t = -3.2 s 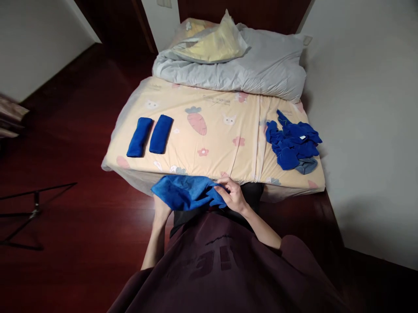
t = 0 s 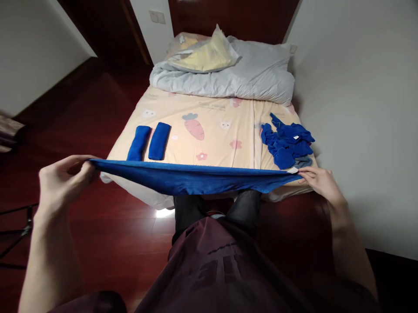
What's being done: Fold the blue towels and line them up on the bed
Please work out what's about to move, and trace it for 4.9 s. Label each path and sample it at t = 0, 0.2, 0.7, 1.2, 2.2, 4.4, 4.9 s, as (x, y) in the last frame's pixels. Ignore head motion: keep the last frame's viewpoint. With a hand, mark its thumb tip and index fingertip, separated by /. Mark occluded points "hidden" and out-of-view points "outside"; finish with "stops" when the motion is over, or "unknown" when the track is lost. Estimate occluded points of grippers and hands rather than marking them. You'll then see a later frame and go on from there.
blue towel: (196, 178) (199, 176) (215, 128) (215, 147) (215, 155) (211, 159) (211, 160)
left hand: (94, 167)/(100, 161) (105, 157)/(110, 152) (138, 105)/(140, 104) (160, 153)/(163, 152) (167, 162)/(169, 161) (155, 170)/(162, 169) (162, 152)/(166, 152)
right hand: (297, 172)/(296, 172) (296, 167)/(298, 167) (294, 126)/(292, 124) (265, 161)/(264, 160) (265, 174)/(261, 173) unknown

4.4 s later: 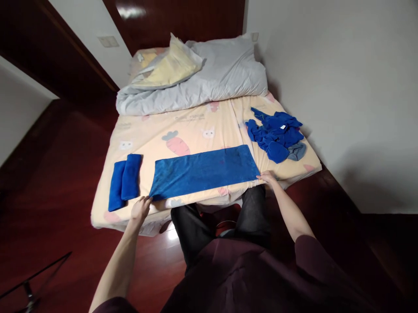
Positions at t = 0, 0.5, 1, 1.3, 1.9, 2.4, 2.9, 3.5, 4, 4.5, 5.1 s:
blue towel: (205, 172) (205, 174) (204, 176) (204, 176) (199, 163) stops
left hand: (147, 205)/(155, 201) (150, 183)/(155, 181) (157, 163)/(158, 161) (156, 160)/(154, 161) (159, 151)/(154, 149) (192, 157)/(189, 150) (166, 156)/(158, 152) (190, 156)/(185, 148) (191, 165)/(188, 159) (166, 174)/(157, 169) (170, 190)/(159, 185)

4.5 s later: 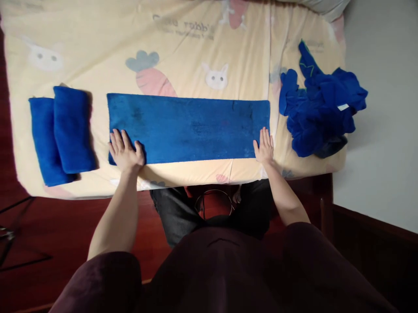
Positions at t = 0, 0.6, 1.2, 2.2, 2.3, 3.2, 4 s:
left hand: (140, 143)/(123, 131) (147, 171)/(130, 159) (174, 216)/(162, 207) (205, 178)/(206, 174) (206, 175)/(206, 170) (194, 161)/(210, 155) (201, 157)/(209, 148)
right hand: (256, 142)/(261, 130) (258, 139)/(265, 128) (244, 192)/(244, 180) (242, 201)/(238, 196) (242, 201)/(238, 196) (223, 174)/(220, 169) (198, 100)/(199, 101)

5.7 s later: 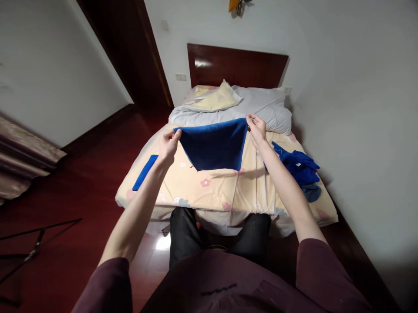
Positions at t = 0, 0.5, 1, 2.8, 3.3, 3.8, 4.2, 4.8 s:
blue towel: (213, 145) (221, 144) (224, 170) (220, 178) (220, 187) stops
left hand: (182, 125)/(178, 132) (188, 104)/(182, 108) (184, 150)/(180, 153) (202, 195)/(199, 198) (197, 206)/(194, 208) (204, 194)/(198, 198) (203, 180)/(196, 183) (207, 165)/(203, 168)
right hand: (245, 115)/(244, 117) (261, 121)/(265, 117) (270, 162)/(272, 156) (238, 198)/(243, 199) (239, 206)/(246, 207) (237, 195)/(242, 195) (237, 183)/(241, 182) (235, 168)/(239, 168)

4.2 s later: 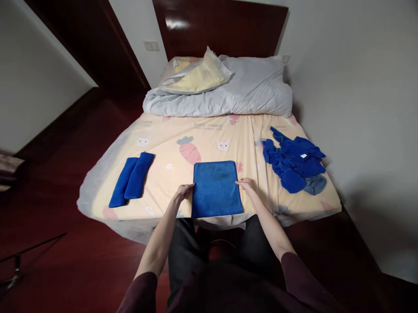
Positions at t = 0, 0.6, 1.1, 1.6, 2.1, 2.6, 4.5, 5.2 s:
left hand: (196, 184)/(188, 188) (199, 164)/(195, 168) (198, 164)/(196, 164) (197, 165)/(197, 164) (208, 165)/(205, 158) (207, 186)/(203, 176) (197, 218)/(193, 217) (195, 215)/(200, 211)
right hand: (235, 182)/(240, 180) (231, 163)/(236, 163) (233, 162)/(235, 160) (231, 167)/(234, 164) (222, 165)/(223, 158) (222, 179)/(224, 171) unknown

